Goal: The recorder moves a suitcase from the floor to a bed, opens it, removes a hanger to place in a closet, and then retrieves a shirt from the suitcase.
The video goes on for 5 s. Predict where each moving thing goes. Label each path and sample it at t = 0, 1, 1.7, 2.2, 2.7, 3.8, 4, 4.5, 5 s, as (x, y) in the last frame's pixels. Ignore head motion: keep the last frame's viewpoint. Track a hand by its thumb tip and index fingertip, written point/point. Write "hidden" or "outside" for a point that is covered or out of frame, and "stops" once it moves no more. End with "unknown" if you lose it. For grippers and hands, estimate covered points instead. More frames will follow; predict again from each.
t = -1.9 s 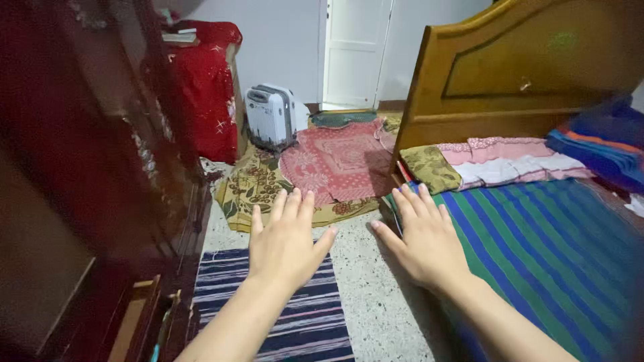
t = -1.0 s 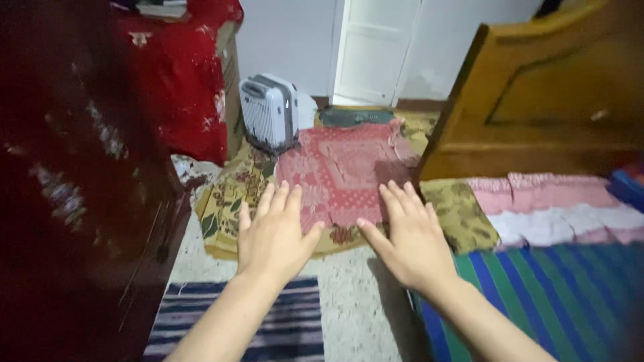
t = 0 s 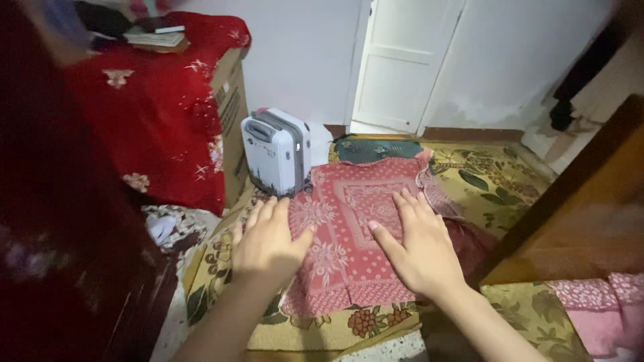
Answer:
left hand: (310, 228)/(281, 194) (397, 191)/(389, 161) (549, 350)/(558, 302) outside outside (362, 199)/(349, 171) (332, 202)/(318, 181) (252, 187)/(240, 166) (236, 147)/(226, 134)
right hand: (375, 225)/(400, 193) (473, 231)/(517, 218) outside unknown

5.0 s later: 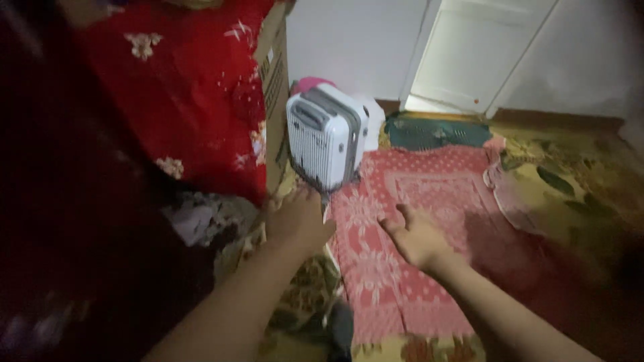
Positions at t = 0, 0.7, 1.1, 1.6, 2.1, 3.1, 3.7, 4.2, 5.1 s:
white hard-shell suitcase: (326, 138) (326, 138) (326, 138) (326, 138) (326, 138) (326, 138) (342, 123) (362, 158) (409, 229)
left hand: (330, 224)/(313, 198) (356, 116)/(337, 107) (345, 94)/(331, 88) (331, 80)/(317, 81) (330, 91)/(316, 95) (330, 102)/(326, 117) (327, 108)/(329, 119) (349, 158)/(350, 155) (417, 180)/(420, 185)
right hand: (386, 221)/(401, 206) (391, 119)/(400, 118) (378, 97)/(385, 97) (361, 83)/(371, 85) (359, 80)/(366, 82) (337, 96)/(343, 92) (332, 94)/(339, 102) (362, 127)/(368, 131) (409, 185)/(414, 193)

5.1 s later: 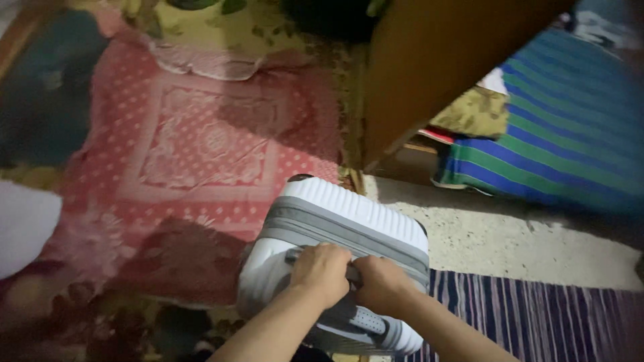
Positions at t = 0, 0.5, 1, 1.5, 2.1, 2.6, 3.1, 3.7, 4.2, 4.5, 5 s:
white hard-shell suitcase: (334, 261) (424, 239) (515, 227) (586, 184) outside (641, 69) (638, 70) (643, 74) outside (639, 76) (628, 70)
left hand: (340, 276)/(342, 270) (489, 244)/(493, 231) outside/(641, 194) outside outside outside outside outside outside outside outside
right hand: (353, 293)/(358, 284) (493, 254)/(494, 249) outside/(642, 205) outside outside outside outside outside outside outside outside

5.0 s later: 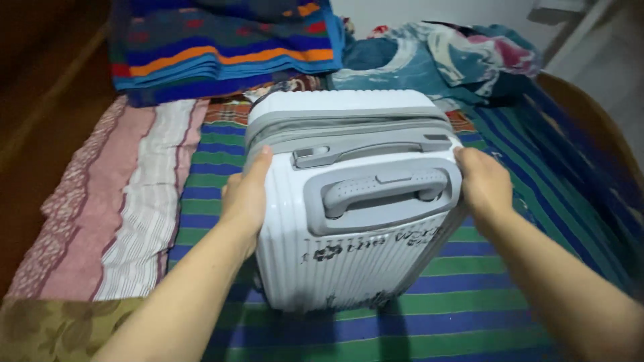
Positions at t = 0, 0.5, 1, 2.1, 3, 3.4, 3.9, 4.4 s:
white hard-shell suitcase: (350, 201) (364, 193) (357, 193) (363, 191) (454, 178) (472, 171) (463, 170) (473, 182)
left hand: (265, 148)/(250, 175) (247, 160)/(272, 170) (230, 258)/(239, 253) (263, 258)/(259, 244) (373, 238)/(360, 215) (365, 260)/(343, 244) (364, 293)/(334, 263) (372, 145)/(356, 126)
right hand: (463, 151)/(457, 160) (471, 148)/(464, 151) (465, 147)/(452, 157) (321, 179)/(360, 156) (515, 146)/(524, 145) (556, 125)/(544, 138) (556, 117)/(538, 132) (501, 129)/(516, 154)

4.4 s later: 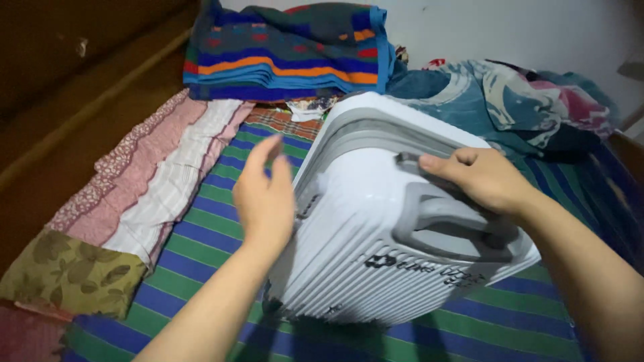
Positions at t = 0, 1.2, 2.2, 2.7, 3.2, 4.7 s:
white hard-shell suitcase: (397, 211) (322, 214) (339, 211) (264, 191) (214, 188) (240, 193)
left hand: (283, 157)/(277, 138) (386, 184)/(353, 171) (406, 166)/(364, 149) (235, 126)/(214, 147) (135, 127)/(125, 142) (225, 132)/(184, 127)
right hand: (424, 162)/(451, 190) (443, 220)/(433, 222) (474, 235)/(484, 240) (358, 177)/(356, 205) (235, 220)/(243, 194) (299, 115)/(307, 134)

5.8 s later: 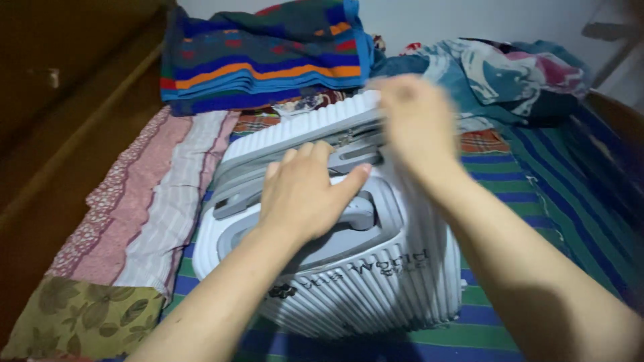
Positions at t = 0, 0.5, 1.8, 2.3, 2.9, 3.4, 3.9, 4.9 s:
white hard-shell suitcase: (332, 219) (349, 210) (408, 218) (403, 210) (400, 213) (390, 216) (395, 215) (403, 217)
left hand: (363, 178)/(329, 161) (343, 139)/(330, 133) (283, 218)/(279, 217) (301, 165)/(307, 177) (293, 178)/(294, 187) (438, 149)/(438, 142) (434, 157)/(435, 149) (405, 154)/(396, 148)
right hand: (376, 87)/(382, 104) (431, 155)/(447, 127) (520, 176)/(504, 155) (508, 186)/(503, 166) (501, 176)/(497, 156) (498, 176)/(495, 156) (503, 176)/(498, 159) (501, 181)/(483, 167)

